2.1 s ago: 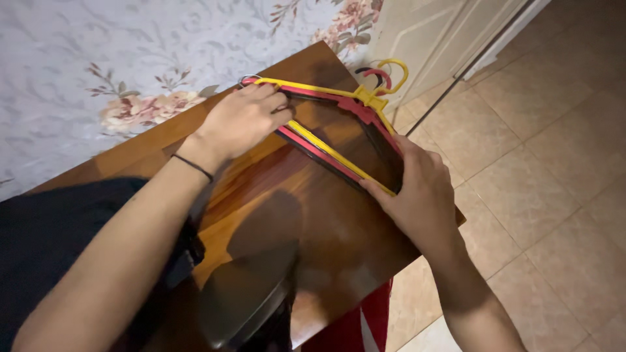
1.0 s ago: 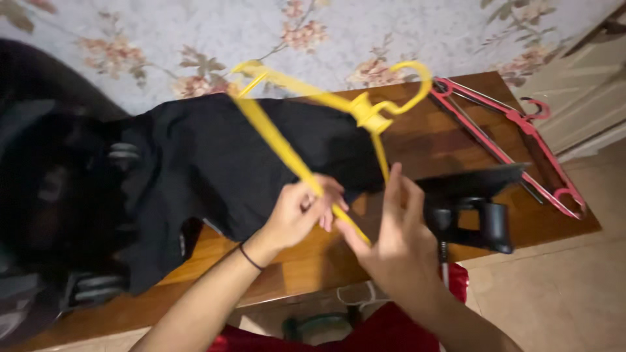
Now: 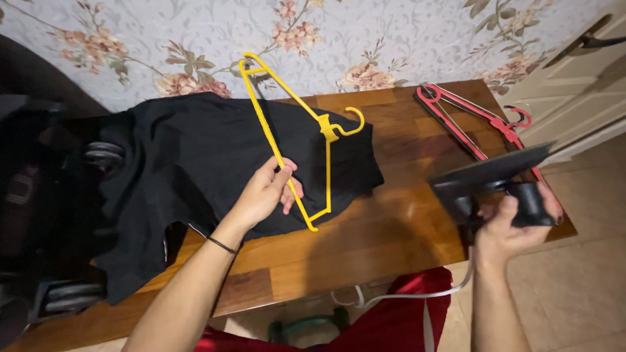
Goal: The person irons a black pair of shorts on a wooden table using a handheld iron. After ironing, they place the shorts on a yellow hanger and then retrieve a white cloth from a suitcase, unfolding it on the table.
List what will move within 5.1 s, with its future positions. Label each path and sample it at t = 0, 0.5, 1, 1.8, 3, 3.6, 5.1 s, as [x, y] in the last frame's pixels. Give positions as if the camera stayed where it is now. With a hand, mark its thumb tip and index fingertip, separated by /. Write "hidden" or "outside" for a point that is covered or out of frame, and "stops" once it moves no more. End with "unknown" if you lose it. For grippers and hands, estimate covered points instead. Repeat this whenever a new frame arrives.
yellow plastic hanger: [296, 142] [295, 138] [290, 125] [385, 57] [347, 65] [328, 59] [331, 45]
left hand: [289, 167]/[294, 171] [289, 160]/[294, 168] [298, 175]/[303, 175] [270, 191]/[263, 183] [278, 157]/[270, 132] [310, 182]/[286, 166] [225, 128]/[217, 114]
right hand: [507, 198]/[535, 192] [526, 199]/[551, 190] [316, 218]/[361, 143] [364, 139]/[384, 102] [347, 153]/[370, 112] [324, 175]/[329, 133] [331, 162]/[346, 128]

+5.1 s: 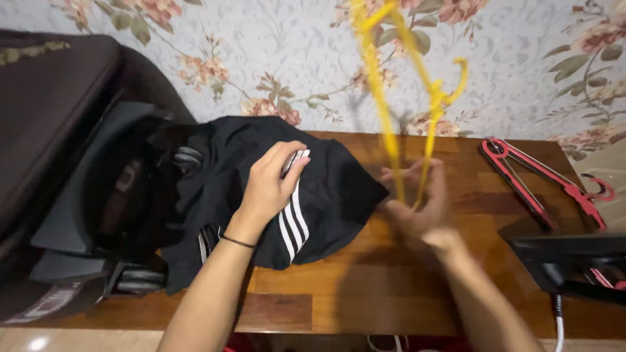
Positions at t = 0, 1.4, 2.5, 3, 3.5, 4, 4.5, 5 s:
yellow plastic hanger: [409, 98] [404, 131] [404, 142] [377, 152] [342, 131] [331, 122] [324, 135] [321, 137]
black shorts with white stripes: [274, 196] [301, 198] [285, 196] [282, 196] [286, 199] [288, 201] [295, 197] [312, 189]
left hand: [305, 157]/[301, 145] [299, 162]/[302, 151] [290, 159]/[295, 150] [293, 154]/[297, 142] [285, 145]/[280, 136] [271, 141]/[267, 133] stops
right hand: [392, 200]/[412, 171] [419, 172]/[457, 139] [422, 166]/[456, 135] [411, 174]/[426, 142] [413, 171]/[448, 153] [369, 222]/[373, 208] [398, 190]/[401, 183] [429, 175]/[438, 167]

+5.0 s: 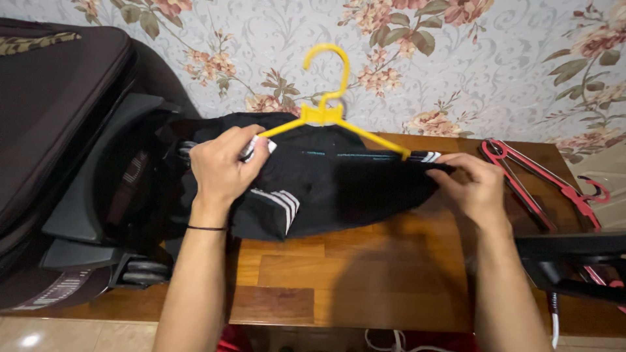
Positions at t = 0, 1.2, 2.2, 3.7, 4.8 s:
yellow plastic hanger: [323, 132] [342, 139] [547, 57] [347, 144] [353, 65]
black shorts with white stripes: [313, 186] [309, 199] [385, 153] [341, 213] [341, 154]
left hand: [270, 140]/[266, 133] [286, 157]/[284, 142] [234, 123]/[236, 118] [308, 154]/[304, 140] [316, 67]/[322, 51]
right hand: [431, 171]/[441, 164] [417, 167]/[422, 152] [569, 143]/[557, 135] [436, 141]/[425, 147] [410, 79]/[410, 72]

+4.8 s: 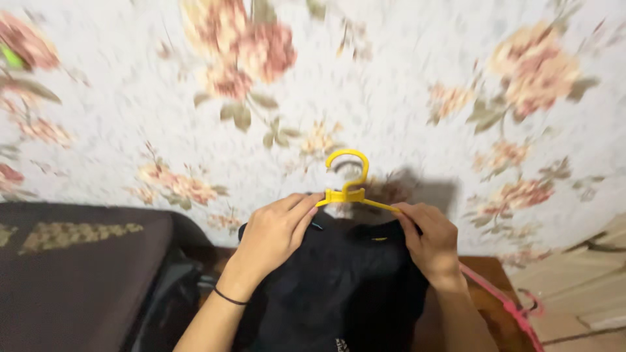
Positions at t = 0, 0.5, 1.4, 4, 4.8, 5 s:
yellow plastic hanger: [346, 203] [308, 157] outside outside outside outside
black shorts with white stripes: [337, 288] [311, 254] [342, 139] [336, 152] [402, 145] [404, 142]
left hand: [313, 212]/[318, 198] [258, 169]/[247, 165] unknown
right hand: [398, 211]/[397, 205] [368, 172]/[366, 163] outside outside outside outside

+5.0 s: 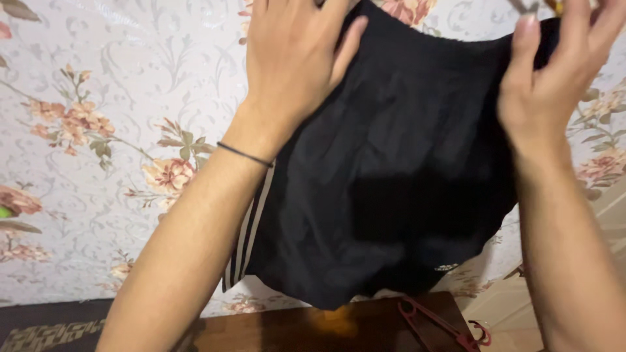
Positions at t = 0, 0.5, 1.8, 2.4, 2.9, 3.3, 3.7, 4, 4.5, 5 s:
black shorts with white stripes: [386, 166] [403, 194] stops
dark brown suitcase: [54, 328] [54, 328] [54, 328] [54, 328] [54, 328] outside outside outside outside outside
right hand: [523, 47]/[551, 7] [439, 155]/[495, 107] outside outside outside outside [73, 304]/[63, 292] [148, 205]/[156, 198] [161, 236]/[165, 229] [134, 217]/[115, 199]

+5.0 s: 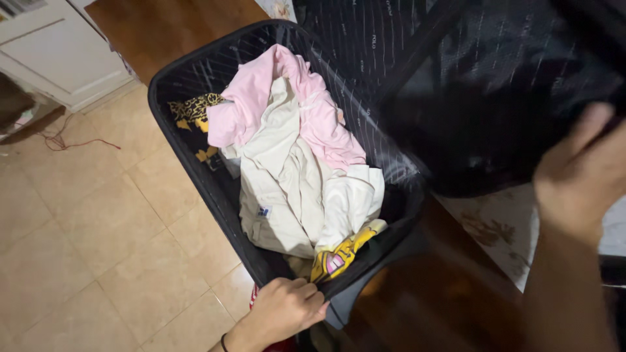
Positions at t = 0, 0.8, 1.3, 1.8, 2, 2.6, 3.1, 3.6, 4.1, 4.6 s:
off-white cloth with blue logo: [279, 181] [279, 181] [287, 170] [289, 179] [306, 167] [303, 164] [285, 142] [359, 183] [383, 201] [432, 266]
left hand: [326, 308]/[308, 307] [305, 265]/[291, 265] [291, 197]/[298, 180] [297, 172]/[295, 159] [311, 173]/[285, 130] [290, 168]/[292, 152] [262, 151]/[260, 144] [344, 204]/[349, 186] [321, 179]/[311, 157] [383, 264]/[385, 217]
right hand: [589, 131]/[623, 102] [507, 170]/[562, 156] [315, 216]/[328, 198] [310, 186]/[316, 162] [332, 149]/[335, 138] [335, 209]/[338, 163] [335, 209]/[352, 171] [363, 184]/[352, 157] [395, 199]/[388, 178] [440, 227]/[450, 191]

